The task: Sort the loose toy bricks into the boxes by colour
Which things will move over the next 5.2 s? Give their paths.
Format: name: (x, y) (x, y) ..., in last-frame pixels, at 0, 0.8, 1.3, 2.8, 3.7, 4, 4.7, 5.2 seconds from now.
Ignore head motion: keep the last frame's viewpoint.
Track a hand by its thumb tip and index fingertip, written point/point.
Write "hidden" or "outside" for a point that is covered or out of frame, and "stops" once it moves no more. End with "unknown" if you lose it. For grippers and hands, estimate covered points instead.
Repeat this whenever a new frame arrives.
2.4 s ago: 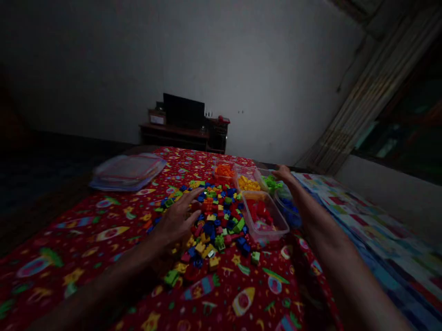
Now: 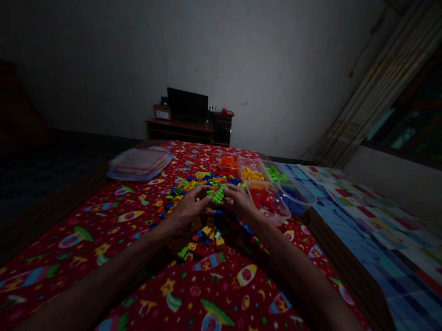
green toy bricks: (218, 196) (244, 180) hidden hidden hidden hidden hidden hidden
green toy brick: hidden hidden hidden (161, 183) (177, 189) (179, 187) (192, 192) (196, 190)
green toy brick: hidden hidden hidden (223, 190) hidden hidden (245, 171) hidden
left hand: (217, 196)/(215, 191) (213, 194)/(215, 194) (195, 186)/(198, 185) (171, 189)/(169, 189) (182, 194)/(183, 188) (190, 192)/(190, 188) (206, 194)/(206, 193) (208, 192)/(209, 185)
right hand: (221, 189)/(222, 187) (239, 182)/(236, 180) unknown

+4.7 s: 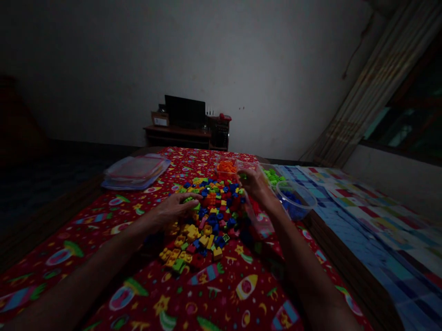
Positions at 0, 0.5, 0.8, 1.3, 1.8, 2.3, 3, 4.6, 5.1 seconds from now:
left hand: (202, 202)/(203, 200) (204, 199)/(206, 192) (208, 206)/(209, 193) (208, 204)/(206, 187) (183, 194)/(184, 191) (195, 206)/(202, 193) (204, 202)/(206, 196) (182, 198)/(190, 198) (182, 199)/(190, 200)
right hand: (242, 180)/(236, 177) (260, 167)/(256, 162) (202, 215)/(193, 206) (227, 199)/(228, 203) (265, 165)/(267, 163) (204, 203)/(205, 195) (206, 205)/(206, 201) (228, 155)/(227, 153) (221, 160)/(222, 156)

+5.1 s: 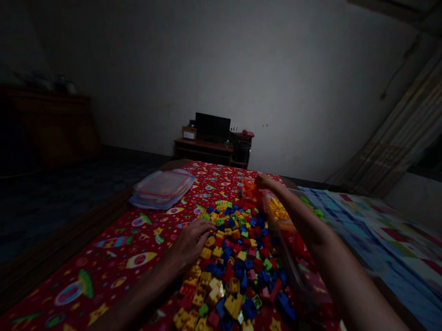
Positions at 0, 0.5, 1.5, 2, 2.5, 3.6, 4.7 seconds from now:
left hand: (208, 230)/(216, 233) (208, 232)/(216, 233) (196, 221)/(199, 212) (202, 225)/(205, 219) (200, 242)/(205, 235) (218, 244)/(217, 247) (232, 248)/(223, 261)
right hand: (249, 183)/(250, 178) (255, 184)/(260, 186) (321, 204)/(316, 197) (266, 226)/(258, 222) (221, 265)/(216, 270) (222, 261)/(217, 243) (224, 259)/(218, 245)

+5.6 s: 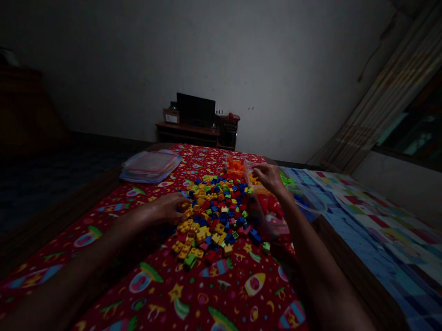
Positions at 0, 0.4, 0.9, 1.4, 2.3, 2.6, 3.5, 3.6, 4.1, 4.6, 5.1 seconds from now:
yellow toy bricks: hidden hidden hidden (216, 210) (213, 202) (222, 196) (262, 165) hidden hidden hidden hidden
yellow toy bricks: hidden hidden hidden hidden hidden (198, 201) (199, 203) (199, 202) (204, 203) (240, 183) hidden
left hand: (183, 216)/(190, 206) (188, 216)/(193, 209) (183, 211)/(193, 209) (198, 219)/(200, 217) (216, 204)/(215, 201) (213, 201)/(210, 201) (206, 192)/(207, 198) (203, 190)/(205, 194) (200, 187)/(207, 188) (203, 188)/(205, 188) (175, 211)/(180, 210)
right hand: (255, 170)/(249, 170) (203, 224)/(201, 224) (203, 244)/(199, 232) (222, 217)/(208, 202) (215, 205)/(209, 193) (220, 199)/(214, 195) (257, 164)/(258, 161) (255, 163)/(253, 160) (204, 214)/(200, 211) (236, 186)/(232, 181) (239, 180)/(235, 181)

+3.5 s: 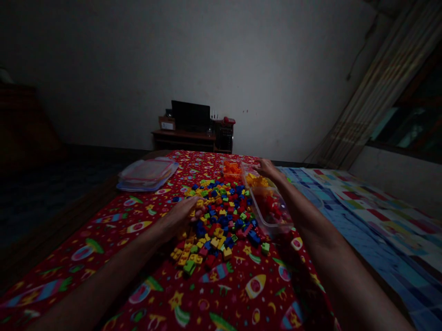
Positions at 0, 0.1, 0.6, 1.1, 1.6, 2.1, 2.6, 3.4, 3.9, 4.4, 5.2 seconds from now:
yellow toy bricks: (195, 209) (196, 207) (200, 208) (236, 185) hidden hidden hidden hidden hidden hidden hidden
yellow toy brick: hidden hidden hidden hidden hidden hidden hidden (197, 208) (252, 170) hidden hidden
pile of mixed toy bricks: (216, 223) (216, 223) (216, 223) (216, 223) (216, 223) (216, 223) (216, 223) (216, 223) (216, 223) (216, 223) (210, 207)
left hand: (202, 197)/(204, 203) (199, 195)/(202, 199) (196, 193)/(203, 192) (198, 193)/(200, 193) (172, 218)/(177, 216) (172, 231)/(181, 222) (173, 217)/(182, 216) (199, 208)/(204, 202) (202, 209)/(203, 204) (203, 208)/(205, 203) (215, 225)/(224, 212)
right hand: (252, 166)/(253, 163) (249, 165)/(248, 162) (201, 219)/(197, 216) (232, 189)/(228, 184) (234, 182)/(231, 184) (185, 241)/(177, 238) (193, 237)/(187, 230) (198, 213)/(198, 206) (250, 172)/(250, 170) (243, 199)/(237, 197) (220, 225)/(215, 221)

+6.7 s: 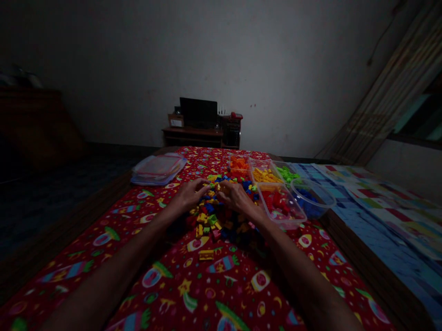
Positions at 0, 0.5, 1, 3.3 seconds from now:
small yellow toy brick: hidden (223, 186) (240, 173) hidden
right hand: (219, 194)/(217, 192) (220, 190)/(221, 191) (237, 177)/(234, 176) (229, 182)/(229, 183)

